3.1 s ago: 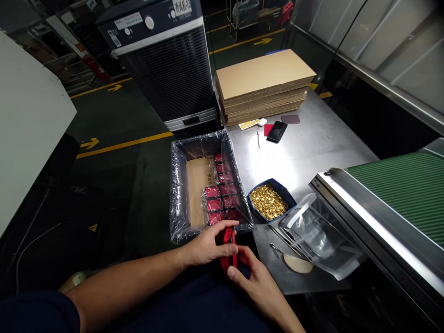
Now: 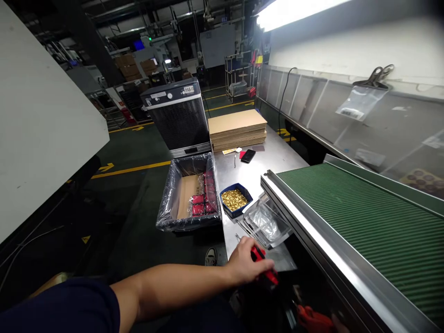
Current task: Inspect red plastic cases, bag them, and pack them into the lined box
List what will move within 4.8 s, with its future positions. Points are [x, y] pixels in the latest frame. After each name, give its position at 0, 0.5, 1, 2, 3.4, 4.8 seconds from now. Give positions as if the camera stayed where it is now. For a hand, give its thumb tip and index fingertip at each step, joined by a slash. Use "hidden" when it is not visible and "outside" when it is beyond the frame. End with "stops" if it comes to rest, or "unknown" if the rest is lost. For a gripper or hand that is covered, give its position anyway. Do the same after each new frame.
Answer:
red plastic case: [264, 266] [221, 284] [222, 276] [189, 217] [208, 200] [184, 217]
left hand: [274, 266]/[261, 253] [235, 273]/[223, 270] [215, 244]/[226, 266] [183, 199]/[199, 210] [203, 174]/[217, 189] [182, 198]/[198, 209]

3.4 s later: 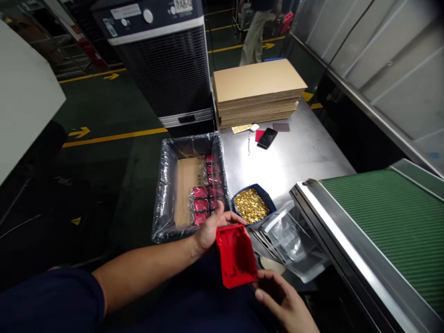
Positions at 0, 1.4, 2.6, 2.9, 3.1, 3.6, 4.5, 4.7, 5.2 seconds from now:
red plastic case: [236, 255] [185, 267] [207, 259] [210, 254] [215, 261] [208, 266] [194, 261] [193, 254] [215, 221]
clear plastic bag: hidden hidden [289, 234] [290, 235] [245, 261] [226, 261] [206, 244] [204, 242] [215, 220]
left hand: [222, 200]/[244, 223] [187, 233]/[209, 238] [209, 225]/[219, 239] [215, 222]/[217, 230] [233, 234]/[227, 231] [222, 242]/[223, 238] [206, 227]/[209, 239] [204, 228]/[206, 237] [205, 215]/[205, 222]
right hand: [257, 289]/[254, 275] [291, 230]/[292, 235] [289, 223]/[294, 227] [299, 225]/[299, 229] [253, 222]/[255, 224] [220, 233]/[219, 237] [220, 240]/[226, 245] [217, 249]/[219, 256] [218, 240]/[216, 240]

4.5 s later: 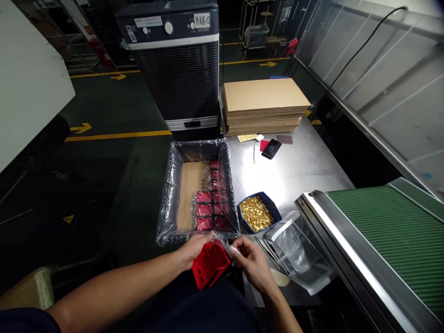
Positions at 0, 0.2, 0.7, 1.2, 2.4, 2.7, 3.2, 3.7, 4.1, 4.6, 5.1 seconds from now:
red plastic case: [210, 265] [206, 259] [223, 231] [227, 234] [203, 226] [199, 208] [200, 184] stops
clear plastic bag: [222, 248] [218, 248] [223, 230] [226, 236] [206, 230] [201, 212] [198, 185] stops
small brass insert: hidden hidden hidden hidden hidden hidden hidden hidden hidden [243, 237] [255, 253]
left hand: [217, 232]/[217, 244] [214, 233]/[214, 242] [214, 220]/[212, 227] [215, 217]/[227, 238] [201, 210]/[207, 216] [201, 197]/[203, 202] [203, 189]/[202, 177] [209, 190]/[208, 179] [211, 187]/[208, 178] [228, 221]/[229, 222] [252, 251]/[252, 250]
right hand: [232, 245]/[235, 251] [229, 254]/[229, 262] [227, 246]/[224, 246] [233, 239]/[227, 242] [237, 262]/[242, 254] [252, 283]/[266, 281] [269, 231]/[271, 232] [266, 224]/[266, 228] [265, 223]/[266, 229] [246, 231]/[251, 244] [256, 258]/[256, 257]

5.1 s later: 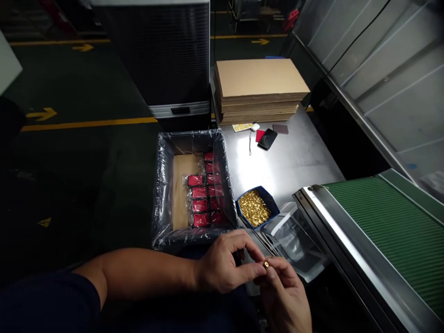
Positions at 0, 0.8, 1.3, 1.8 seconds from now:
small brass insert: [266, 265] [272, 283] [272, 281] [272, 287]
left hand: [266, 266]/[264, 263] [277, 290]/[271, 284] [284, 294]/[276, 289] [285, 303]/[268, 277]
right hand: [266, 268]/[264, 265] [269, 284]/[264, 281] [273, 284]/[263, 284] [271, 287]/[260, 281]

